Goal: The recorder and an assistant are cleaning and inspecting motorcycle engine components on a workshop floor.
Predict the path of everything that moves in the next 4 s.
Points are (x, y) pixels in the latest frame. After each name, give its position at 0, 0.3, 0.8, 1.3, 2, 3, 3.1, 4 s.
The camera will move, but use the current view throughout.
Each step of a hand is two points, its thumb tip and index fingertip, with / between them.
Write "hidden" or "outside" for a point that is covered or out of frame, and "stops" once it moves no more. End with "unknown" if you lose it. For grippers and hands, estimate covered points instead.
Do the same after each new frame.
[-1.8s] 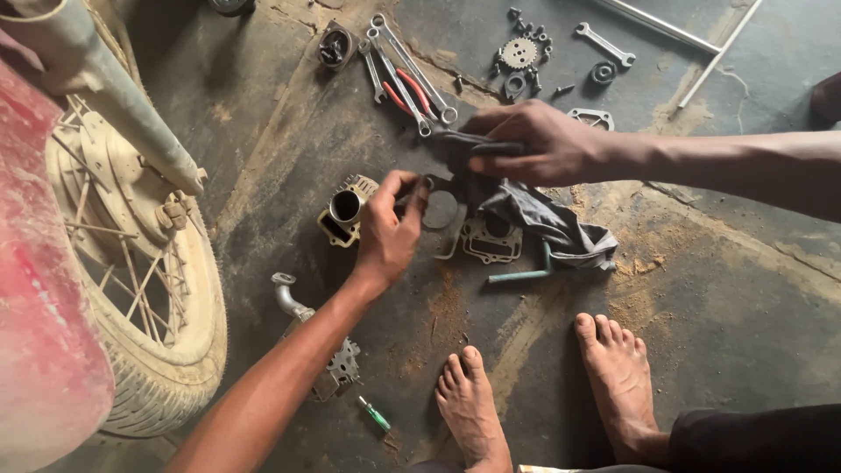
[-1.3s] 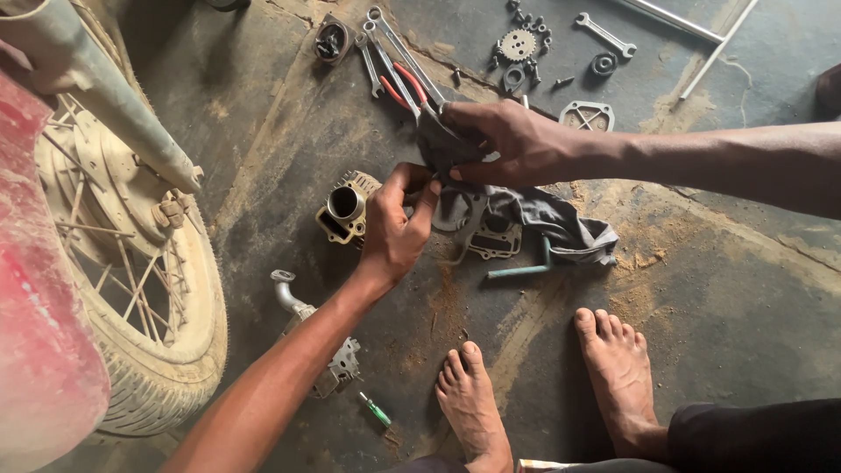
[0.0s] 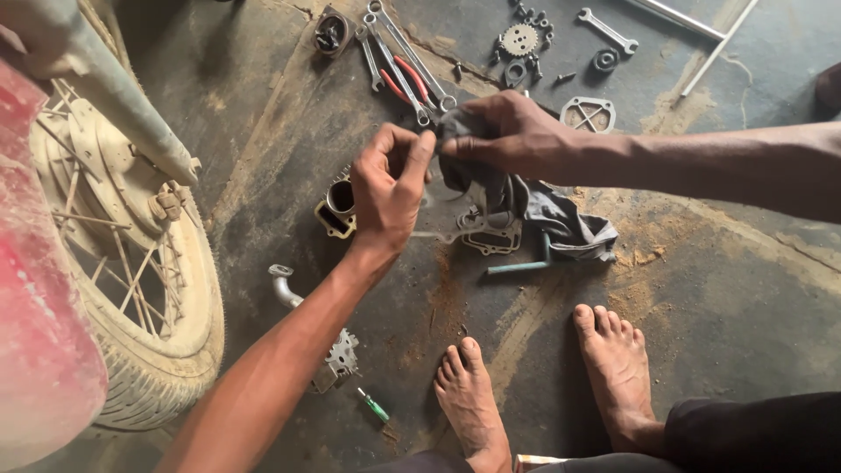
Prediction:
grey metal cylinder gasket: (451, 200) (452, 191) (441, 186) (452, 184) (446, 186) (446, 208) (445, 206) (426, 196)
grey cleaning rag: (519, 197) (524, 200) (515, 213) (525, 184) (513, 192) (518, 186) (530, 190) (510, 189)
left hand: (429, 136)/(422, 161) (422, 121)/(418, 150) (411, 135)/(412, 162) (409, 138)/(413, 165) (407, 130)/(407, 155) (422, 157)/(417, 179) (415, 154)/(413, 176) (394, 149)/(393, 171)
right hand: (453, 160)/(447, 157) (455, 140)/(446, 144) (467, 188)/(461, 186) (494, 118)/(492, 137) (457, 140)/(479, 174) (456, 140)/(459, 134) (457, 142)/(456, 134) (484, 120)/(460, 113)

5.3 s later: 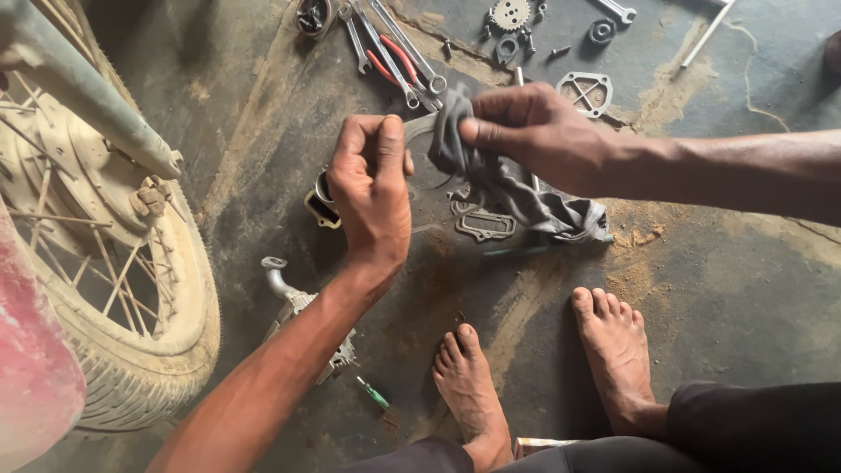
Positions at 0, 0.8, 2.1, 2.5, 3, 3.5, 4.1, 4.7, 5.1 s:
grey metal cylinder gasket: (427, 164) (449, 186) (420, 149) (439, 172) (431, 165) (420, 148) (425, 164) (423, 158) (423, 145)
grey cleaning rag: (510, 187) (518, 202) (495, 200) (522, 191) (517, 188) (512, 195) (533, 145) (511, 172) (514, 164)
left hand: (393, 120)/(401, 143) (419, 132)/(426, 154) (372, 103)/(383, 123) (426, 119)/(423, 120) (404, 96)/(408, 121) (374, 85)/(377, 119) (384, 108)/(383, 141) (385, 104)/(381, 141) (382, 82)/(377, 125)
right hand: (467, 133)/(453, 154) (474, 153)/(468, 164) (471, 174)/(473, 178) (472, 143)/(465, 143) (475, 131)/(474, 131) (465, 162)/(457, 139) (508, 70)/(489, 80) (471, 142)/(449, 130) (465, 100)/(445, 90)

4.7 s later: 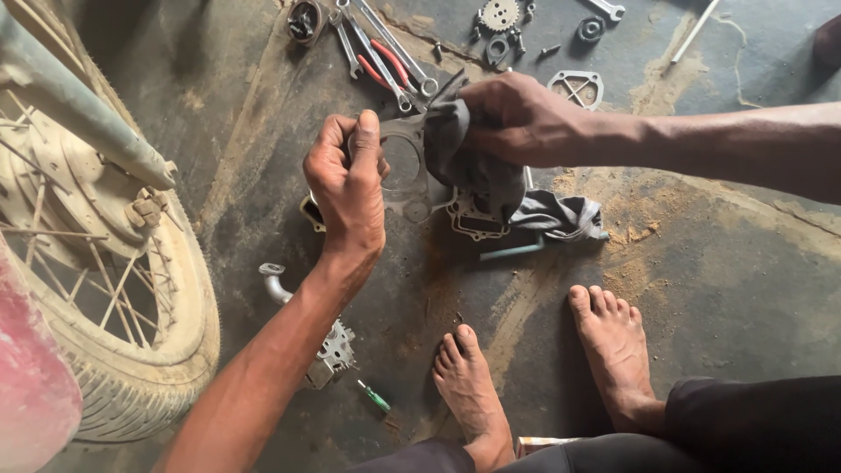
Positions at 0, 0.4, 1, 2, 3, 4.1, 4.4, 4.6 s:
grey metal cylinder gasket: (409, 167) (407, 154) (393, 137) (433, 194) (474, 174) (506, 173) (495, 162) (492, 168)
grey cleaning rag: (497, 177) (498, 170) (492, 201) (516, 150) (516, 200) (564, 179) (566, 169) (540, 187)
left hand: (368, 115)/(366, 151) (363, 93)/(361, 136) (344, 80)/(352, 121) (399, 140)/(396, 176) (478, 206)/(463, 177) (509, 220)/(495, 210) (495, 210)/(479, 202) (496, 217)/(478, 205)
right hand: (455, 149)/(434, 138) (446, 109)/(427, 99) (443, 171)/(413, 140) (500, 62)/(490, 50) (513, 207)/(505, 192) (556, 172)/(546, 173) (593, 163)/(556, 160) (532, 198)/(513, 182)

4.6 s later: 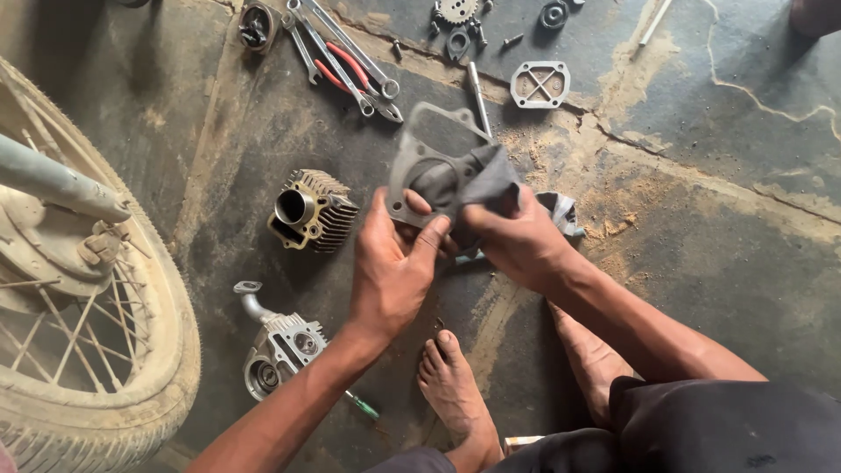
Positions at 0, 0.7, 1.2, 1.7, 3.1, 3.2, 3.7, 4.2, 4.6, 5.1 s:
grey metal cylinder gasket: (435, 167) (441, 187) (447, 192) (405, 159) (426, 259) (427, 260) (448, 260) (421, 199) (435, 197) (435, 201)
grey cleaning rag: (489, 184) (498, 187) (504, 177) (437, 191) (432, 211) (433, 211) (461, 223) (491, 202) (487, 209) (483, 209)
left hand: (444, 221)/(424, 209) (443, 240)/(427, 220) (443, 232)/(428, 218) (414, 216)/(415, 187) (419, 253)/(410, 260) (422, 260)/(407, 267) (441, 245)/(441, 256) (402, 200)/(412, 211) (416, 213)/(423, 219) (423, 213)/(432, 220)
right hand: (479, 199)/(462, 178) (464, 200)/(463, 185) (495, 168)/(492, 152) (443, 249)/(421, 218) (432, 234)/(413, 203) (438, 242)/(419, 208) (464, 223)/(469, 215) (510, 181)/(495, 176) (431, 238)/(434, 212) (465, 195)/(457, 220)

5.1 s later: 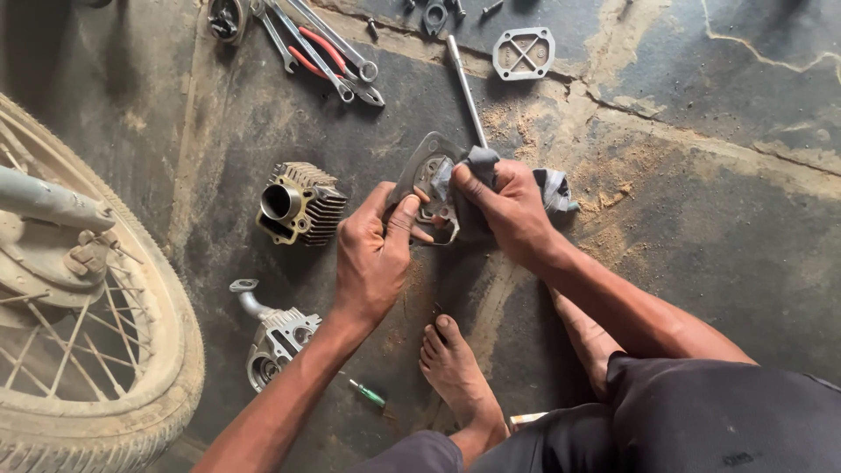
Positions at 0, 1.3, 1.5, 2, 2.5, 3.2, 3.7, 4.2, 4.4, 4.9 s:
grey metal cylinder gasket: (428, 181) (415, 195) (415, 199) (426, 200) (428, 174) (418, 217) (419, 187) (413, 239) (422, 224) (422, 208)
grey cleaning rag: (480, 187) (454, 214) (450, 222) (473, 219) (473, 199) (469, 211) (471, 213) (463, 239) (467, 231) (453, 211)
left hand: (415, 196)/(425, 202) (404, 212)/(414, 213) (420, 221)/(413, 221) (433, 221)/(429, 218) (414, 215)/(409, 188) (431, 260)/(416, 267) (442, 233)/(441, 227) (437, 271)/(432, 273) (442, 263)/(440, 268) (421, 237)/(430, 237)
right hand: (460, 173)/(454, 200) (434, 227)/(426, 190) (436, 227)/(425, 203) (464, 202)/(462, 193) (474, 175)/(470, 167) (465, 209)/(464, 185) (465, 199)/(466, 181) (457, 219)/(456, 200) (463, 198)/(461, 182) (434, 227)/(426, 184)

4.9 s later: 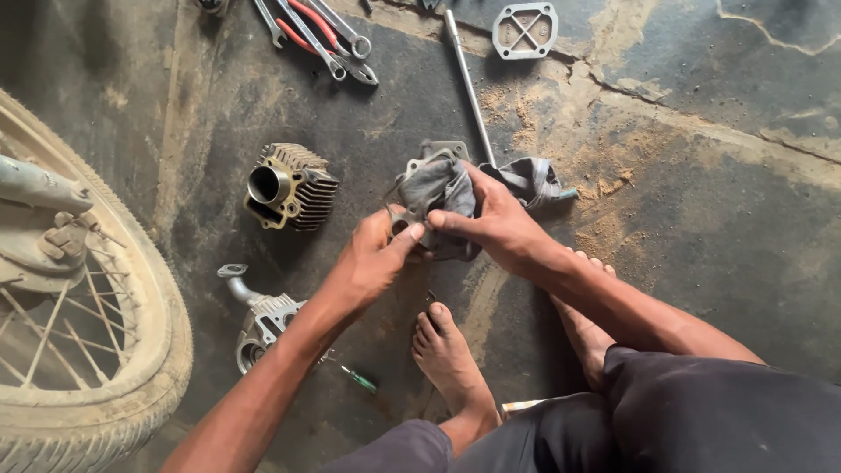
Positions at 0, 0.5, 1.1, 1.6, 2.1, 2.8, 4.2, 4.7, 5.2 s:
grey metal cylinder gasket: (420, 197) (422, 201) (404, 224) (394, 219) (468, 210) (471, 204) (479, 170) (442, 148) (438, 155)
grey cleaning rag: (453, 200) (456, 209) (474, 200) (481, 207) (490, 192) stops
left hand: (420, 227)/(429, 226) (422, 232)/(422, 230) (383, 235)/(382, 235) (393, 247)/(399, 248) (463, 225)/(452, 227) (461, 220)/(453, 220) (478, 198)/(459, 175) (446, 177)/(449, 166) (451, 182)/(470, 193)
right hand: (434, 218)/(424, 171) (432, 213)/(426, 185) (484, 174)/(481, 162) (496, 286)/(464, 260) (551, 291)/(533, 270) (574, 265)/(563, 233) (559, 264)/(549, 241) (533, 63)/(529, 54) (459, 116)/(452, 120)

